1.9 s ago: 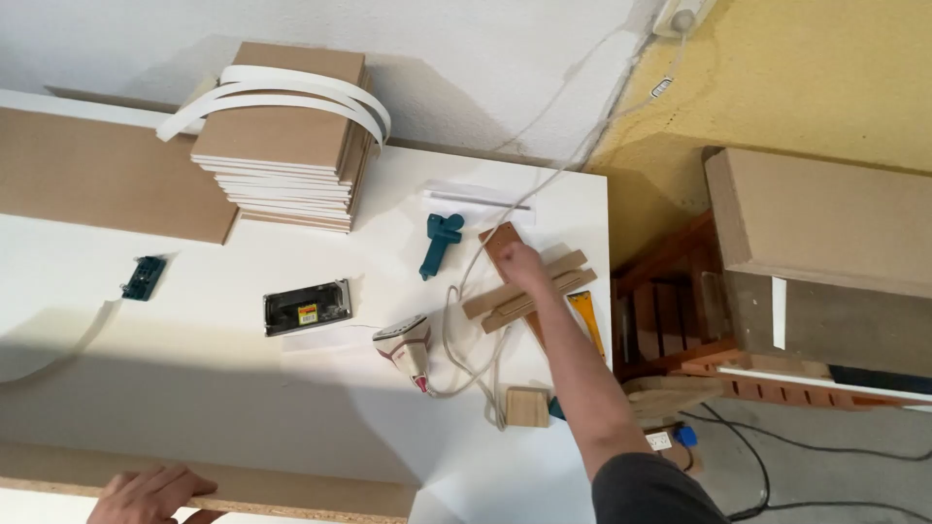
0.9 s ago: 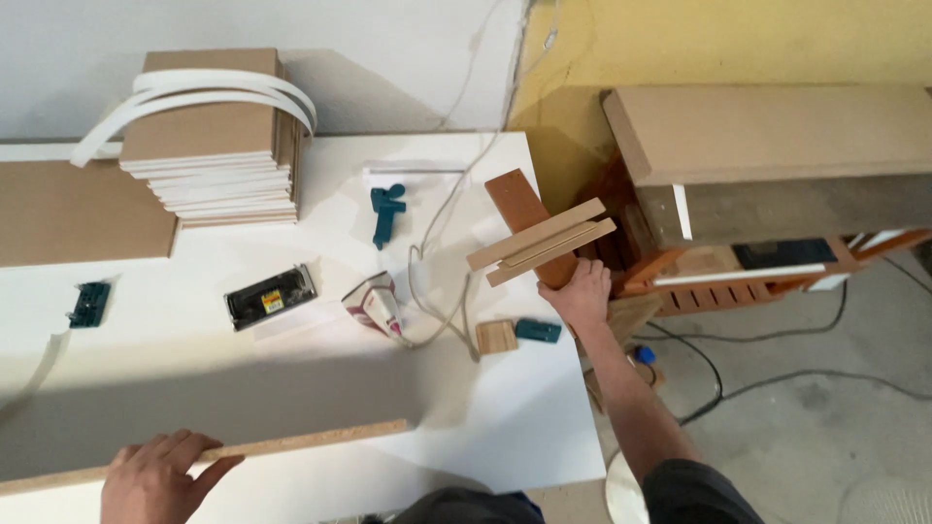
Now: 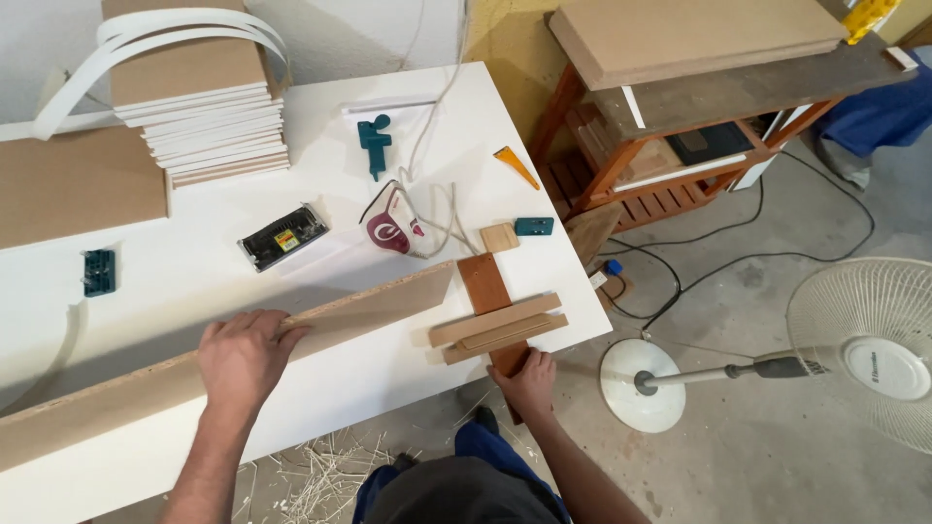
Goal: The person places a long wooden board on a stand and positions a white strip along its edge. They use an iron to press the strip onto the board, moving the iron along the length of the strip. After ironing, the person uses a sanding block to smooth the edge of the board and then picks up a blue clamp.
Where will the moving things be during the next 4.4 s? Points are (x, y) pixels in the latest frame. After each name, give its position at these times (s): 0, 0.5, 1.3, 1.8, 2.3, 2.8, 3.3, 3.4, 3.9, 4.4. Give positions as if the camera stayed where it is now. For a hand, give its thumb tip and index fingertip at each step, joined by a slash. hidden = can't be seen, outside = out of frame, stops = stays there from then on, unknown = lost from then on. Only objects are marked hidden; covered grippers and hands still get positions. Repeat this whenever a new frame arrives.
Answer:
long wooden board: (197, 371) (208, 369) (296, 358) (296, 365) (299, 363) (301, 357) (312, 350) stops
left hand: (301, 330)/(284, 318) (318, 325)/(301, 313) (407, 320)/(395, 306) (423, 328)/(411, 315) (425, 329)/(415, 318) (425, 324)/(412, 312) (424, 315)/(407, 310) (425, 317)/(408, 312) (417, 317)/(403, 309) (411, 317)/(399, 316)
right hand: (488, 373)/(530, 349) (518, 328)/(509, 319) (537, 341)/(535, 338) (524, 330)/(523, 326) (513, 324)/(510, 321) (492, 347)/(487, 338) (489, 401)/(512, 362) (488, 399)/(511, 359) (488, 388)/(510, 350) (487, 382)/(514, 339)

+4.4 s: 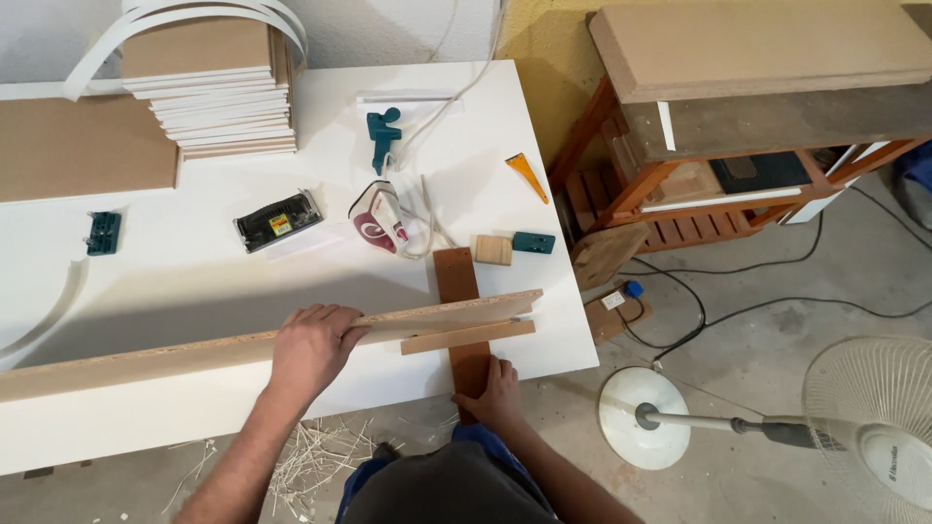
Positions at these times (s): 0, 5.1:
long wooden board: (255, 349) (170, 365)
long white edge banding strip: (189, 4) outside
curled white edge banding strip: (189, 13) (108, 60)
left hand: (366, 327)/(355, 324) outside

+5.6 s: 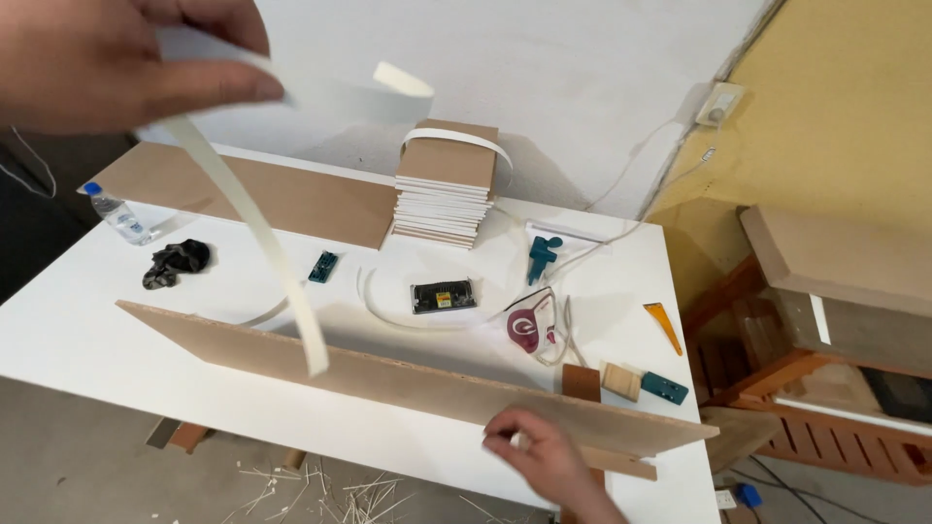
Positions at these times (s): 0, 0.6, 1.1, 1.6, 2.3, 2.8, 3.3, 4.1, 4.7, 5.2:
long white edge banding strip: (218, 51) outside (351, 500) (395, 421) (382, 349) (402, 371) (376, 361) (378, 368) (394, 368) (416, 375)
left hand: (274, 85)/(246, 83) outside (165, 498)/(144, 505) (84, 385)/(67, 395) (185, 289)/(189, 289) unknown
right hand: (487, 443)/(489, 437) outside (576, 512)/(578, 518) (754, 472)/(759, 468) (758, 436)/(762, 430) (715, 433)/(718, 429) (721, 434)/(724, 429) (723, 440)/(718, 433) (733, 438)/(730, 435) (723, 437)/(716, 430)

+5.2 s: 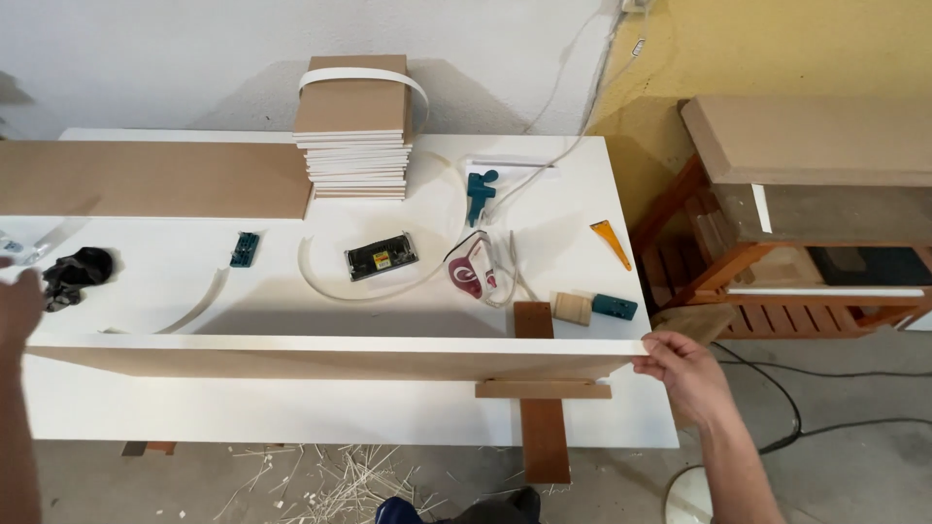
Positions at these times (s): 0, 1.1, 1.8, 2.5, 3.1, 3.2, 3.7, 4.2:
long white edge banding strip: (342, 344) (342, 372) (340, 369) (336, 366) (340, 358) (338, 355) (310, 342) (284, 350)
white sheet of paper: (408, 282) (408, 282) (404, 287) (391, 265) (369, 254) (375, 238) (352, 151) (580, 428)
left hand: (36, 263)/(37, 266) (400, 293)/(398, 280) (398, 301)/(389, 272) (383, 273)/(381, 272) (355, 239)/(359, 247) (352, 222)/(357, 225) (335, 183)/(312, 186) (570, 407)/(548, 374)

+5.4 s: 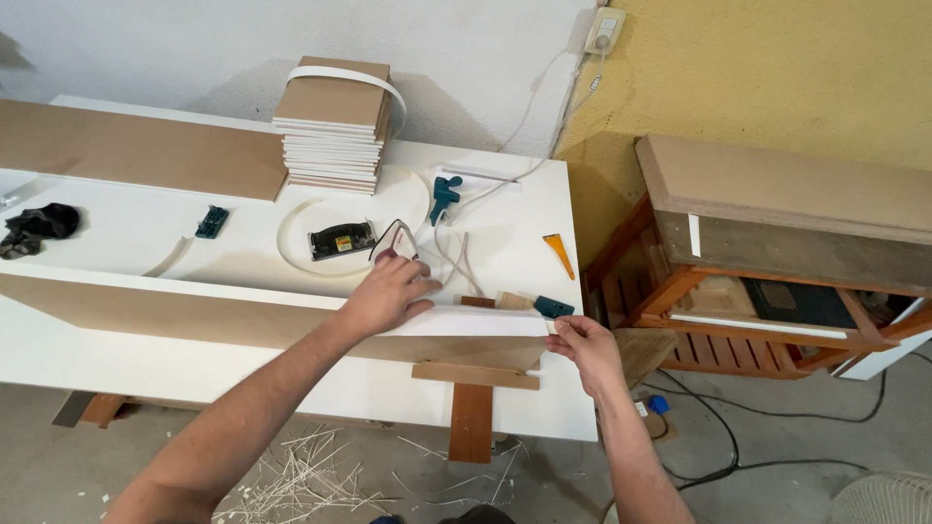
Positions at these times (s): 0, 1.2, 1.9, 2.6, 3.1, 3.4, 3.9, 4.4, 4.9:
long white edge banding strip: (233, 293) (258, 289) (246, 289) (226, 288) (247, 291) (251, 292) (245, 289) (261, 288) (290, 294)
white sheet of paper: (469, 322) (494, 321) (484, 316) (476, 319) (496, 318) (501, 320) (510, 315) (506, 310) (513, 317)
white and purple clothes iron: (396, 245) (396, 245) (396, 245) (396, 245) (396, 245) (396, 245) (398, 255) (398, 237) (579, 229)
left hand: (430, 305)/(435, 286) (465, 326)/(476, 321) (424, 319)/(438, 315) (425, 322)/(435, 315) (489, 329)/(492, 318) (490, 332)/(494, 327) (496, 325)/(506, 327) (500, 321)/(503, 325) (493, 330)/(491, 323)
right hand: (557, 324)/(556, 321) (570, 317)/(566, 312) (549, 331)/(553, 331) (550, 332)/(550, 331) (548, 330)/(550, 330) (547, 326)/(552, 327) (428, 284)/(427, 263) (410, 263)/(414, 253) (579, 245)/(591, 222)

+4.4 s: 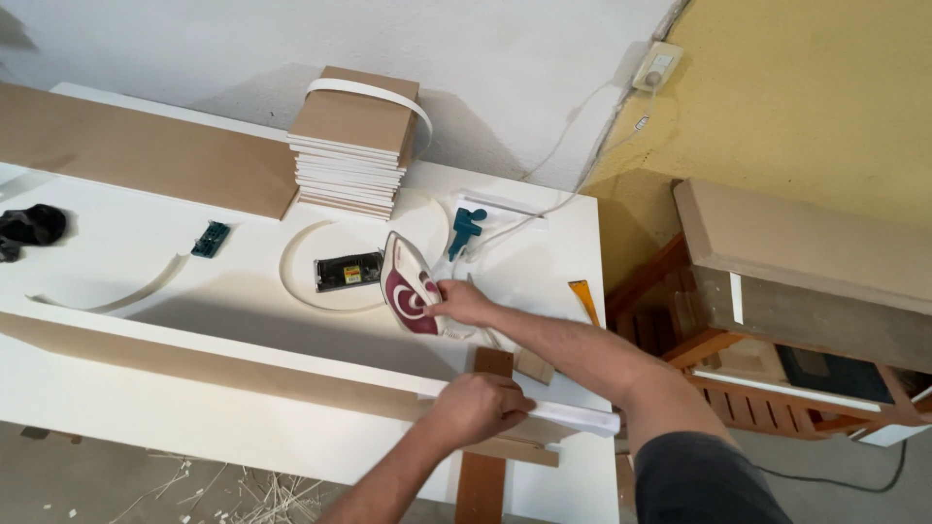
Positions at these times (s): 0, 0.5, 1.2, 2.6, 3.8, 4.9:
long white edge banding strip: (248, 351) (282, 366) (275, 357) (224, 345) (211, 343) (216, 345)
white sheet of paper: (539, 410) (546, 418) (546, 412) (483, 401) (462, 401) (481, 407)
white and purple clothes iron: (412, 287) (650, 337) (655, 431) (550, 427) (519, 409) (591, 422)
left hand: (525, 407)/(528, 412) (514, 414)/(513, 405) (518, 407)/(517, 398) (427, 391)/(435, 381) (392, 386)/(397, 376) (445, 405)/(435, 403)
right hand: (423, 314)/(427, 300) (633, 340)/(647, 308) (641, 444)/(653, 391) (558, 440)/(566, 382) (509, 424)/(525, 372) (577, 429)/(596, 385)

